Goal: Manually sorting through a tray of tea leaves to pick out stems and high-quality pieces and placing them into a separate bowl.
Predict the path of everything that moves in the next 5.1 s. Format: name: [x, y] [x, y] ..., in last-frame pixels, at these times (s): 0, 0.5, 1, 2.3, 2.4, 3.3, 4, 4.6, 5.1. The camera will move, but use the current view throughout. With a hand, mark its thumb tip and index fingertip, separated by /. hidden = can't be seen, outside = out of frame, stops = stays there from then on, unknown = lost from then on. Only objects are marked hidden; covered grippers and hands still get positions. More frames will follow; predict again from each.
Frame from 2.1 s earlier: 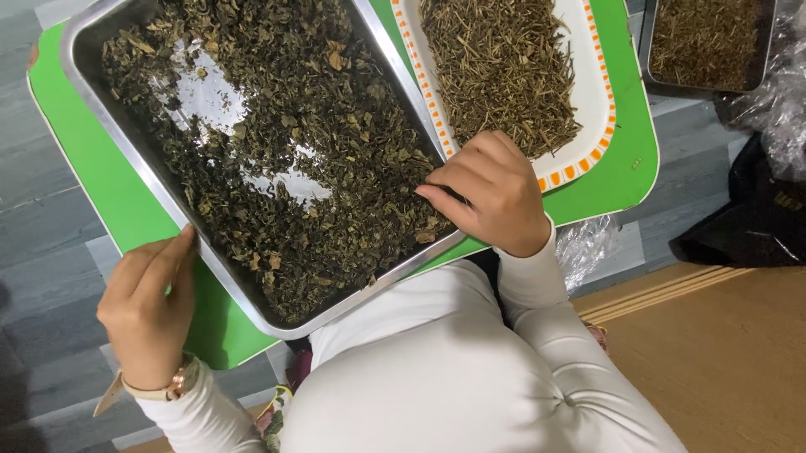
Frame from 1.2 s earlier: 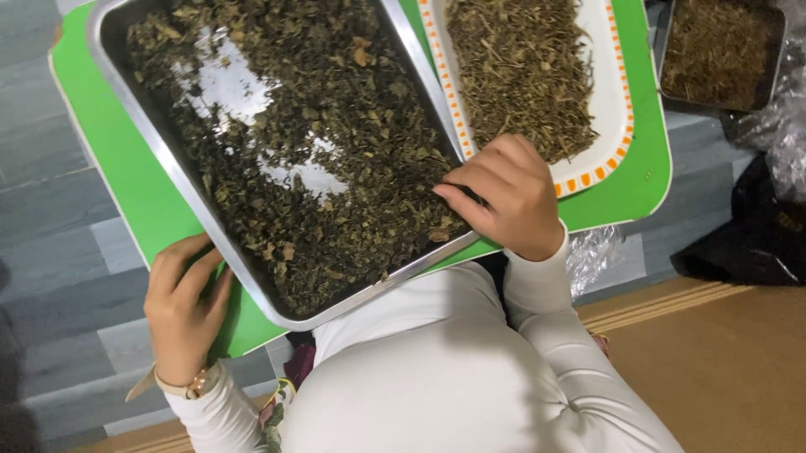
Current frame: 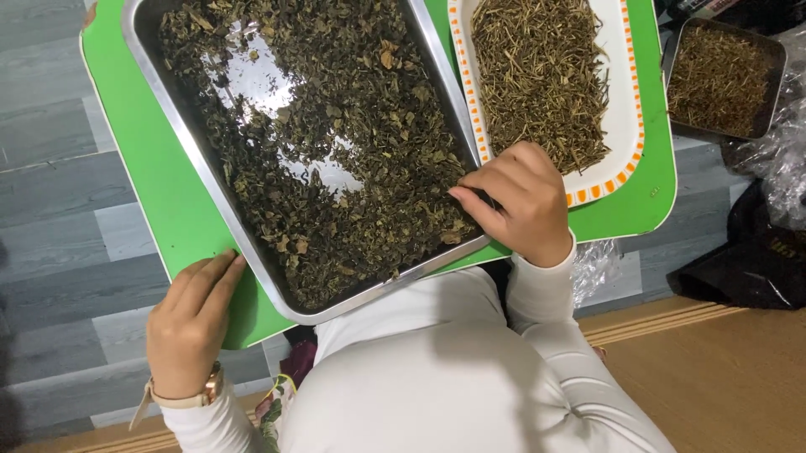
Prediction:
left hand: [221, 275]/[239, 257] [228, 274]/[231, 264] [181, 252]/[171, 253] [200, 250]/[192, 246] [210, 235]/[198, 238] [334, 167]/[369, 146] [390, 105]/[393, 85] [329, 54]/[351, 65] [379, 97]/[402, 67]

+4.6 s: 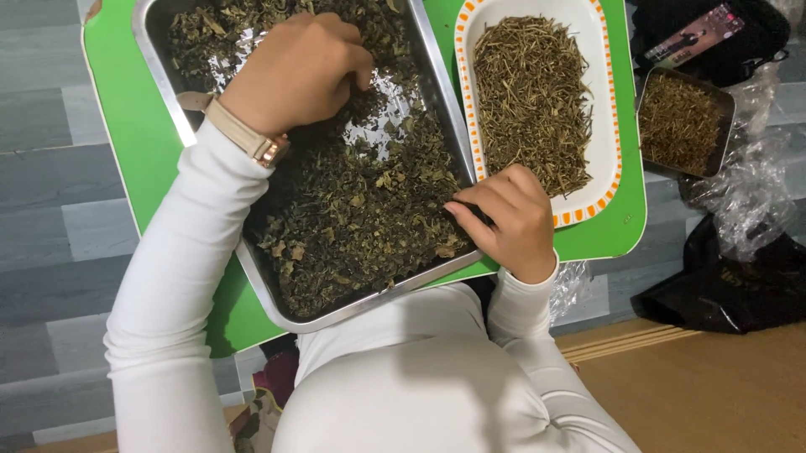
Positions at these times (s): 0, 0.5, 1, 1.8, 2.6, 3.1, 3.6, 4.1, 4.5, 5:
left hand: [341, 74]/[361, 86] [385, 118]/[409, 92] [393, 127]/[417, 91] [390, 110]/[381, 93] [387, 110]/[385, 89] [393, 101]/[384, 91] [390, 105]/[378, 94] [389, 90]/[382, 89] [407, 144]/[404, 137] [432, 246]/[445, 214]
right hand: [446, 199]/[460, 199] [446, 202]/[460, 201] [448, 200]/[459, 201] [447, 200]/[460, 201] [448, 198]/[461, 199] [447, 199]/[460, 200] [446, 199]/[460, 198] [447, 197]/[460, 198] [460, 204]/[468, 204] [454, 228]/[459, 228]

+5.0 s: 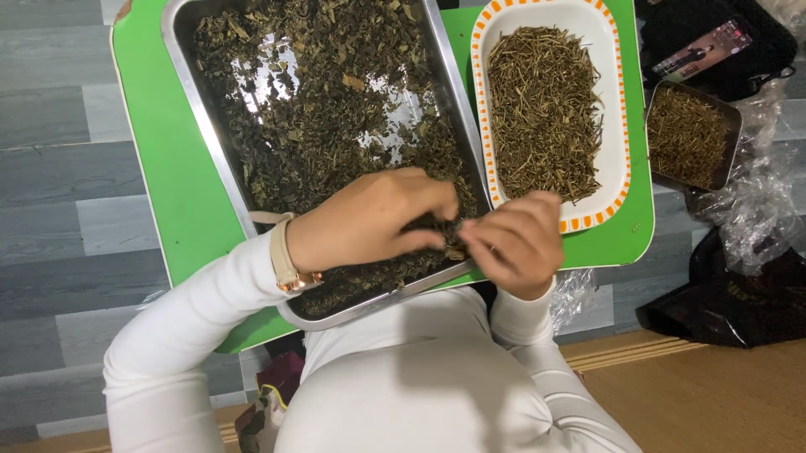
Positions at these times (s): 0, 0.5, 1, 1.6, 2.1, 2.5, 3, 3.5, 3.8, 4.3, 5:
left hand: [443, 245]/[456, 214] [380, 195]/[403, 190] [392, 212]/[407, 202] [401, 211]/[402, 206] [425, 227]/[415, 221] [416, 221]/[410, 217] [378, 169]/[375, 153] [397, 204]/[402, 191] [399, 226]/[411, 220] [390, 202]/[396, 193] [402, 215]/[402, 209]
right hand: [463, 229]/[469, 229] [511, 168]/[521, 159] [509, 167]/[516, 163] [508, 169]/[514, 165] [424, 230]/[430, 235] [431, 224]/[435, 224] [531, 175]/[536, 184] [542, 165]/[548, 168] [538, 165]/[542, 170] [535, 166]/[540, 171] [530, 179]/[534, 185]

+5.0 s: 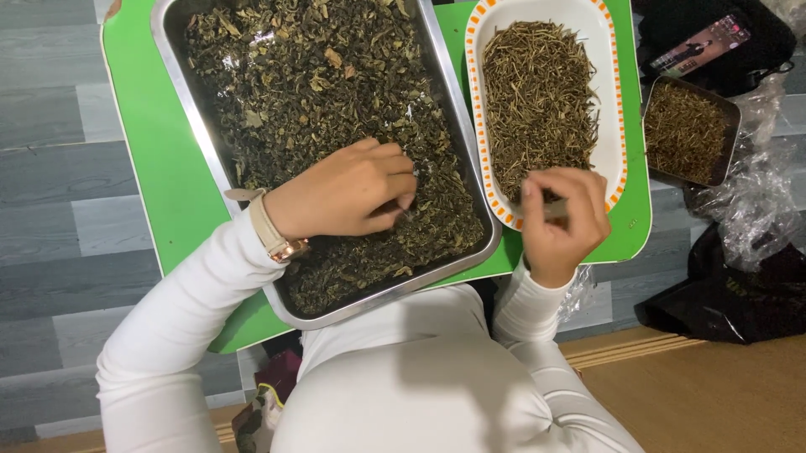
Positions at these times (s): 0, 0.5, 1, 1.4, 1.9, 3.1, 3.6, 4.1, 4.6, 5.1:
left hand: [400, 213]/[400, 207] [414, 225]/[411, 224] [408, 268]/[431, 250] [393, 235]/[414, 233] [373, 191]/[399, 186] [406, 251]/[422, 240] [395, 198]/[393, 192] [377, 196]/[379, 195] [369, 238]/[373, 222] [382, 225]/[379, 220]
right hand: [528, 176]/[532, 182] [421, 224]/[425, 228] [523, 173]/[530, 186] [521, 163]/[534, 180] [525, 163]/[534, 182] [436, 217]/[443, 218] [434, 216]/[440, 212] stops

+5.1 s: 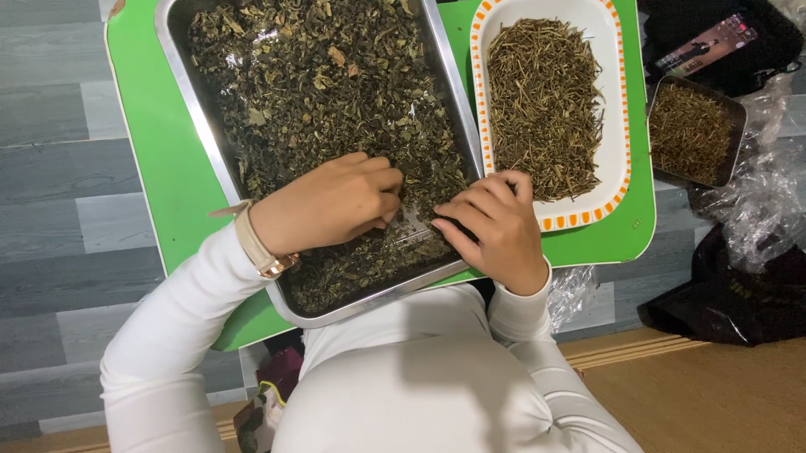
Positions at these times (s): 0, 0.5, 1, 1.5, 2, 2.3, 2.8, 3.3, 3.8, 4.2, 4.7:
small tea stem: hidden [413, 242] [428, 234] hidden hidden hidden hidden hidden hidden hidden hidden
left hand: [383, 224]/[381, 219] [416, 246]/[407, 239] [385, 208]/[388, 205] [351, 234]/[349, 205] [422, 249]/[418, 234] [420, 245]/[411, 235] [420, 242]/[411, 234] [418, 232]/[403, 237] [418, 229]/[411, 230] [418, 231]/[410, 230] [424, 233]/[419, 227]
right hand: [434, 216]/[440, 213] [410, 244]/[416, 244] [428, 233]/[433, 237] [431, 226]/[436, 231] [423, 244]/[428, 250] [422, 243]/[426, 248] [419, 238]/[424, 246] [421, 236]/[426, 244] [421, 233]/[424, 240] [421, 232]/[424, 239] [427, 226]/[427, 232]

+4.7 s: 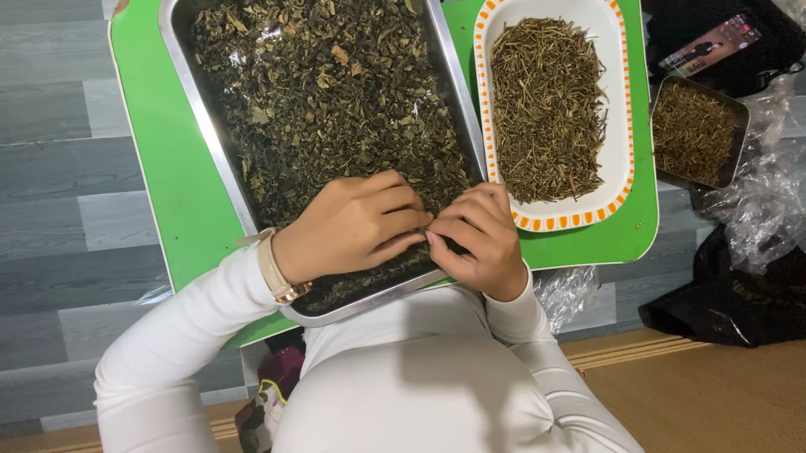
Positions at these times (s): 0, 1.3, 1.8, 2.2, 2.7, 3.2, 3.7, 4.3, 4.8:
left hand: [427, 232]/[422, 226] [314, 271]/[360, 204] [367, 218]/[392, 201] [358, 174]/[359, 163] [348, 189]/[368, 194] [383, 240]/[403, 239] [380, 202]/[377, 196] [356, 224]/[355, 216] [314, 267]/[320, 251]
right hand: [429, 225]/[430, 232] [548, 165]/[559, 179] [516, 167]/[523, 181] [515, 166]/[521, 180] [514, 168]/[519, 180] [511, 167]/[518, 181] [457, 233]/[456, 236] [420, 241]/[424, 244] [434, 221]/[442, 222]

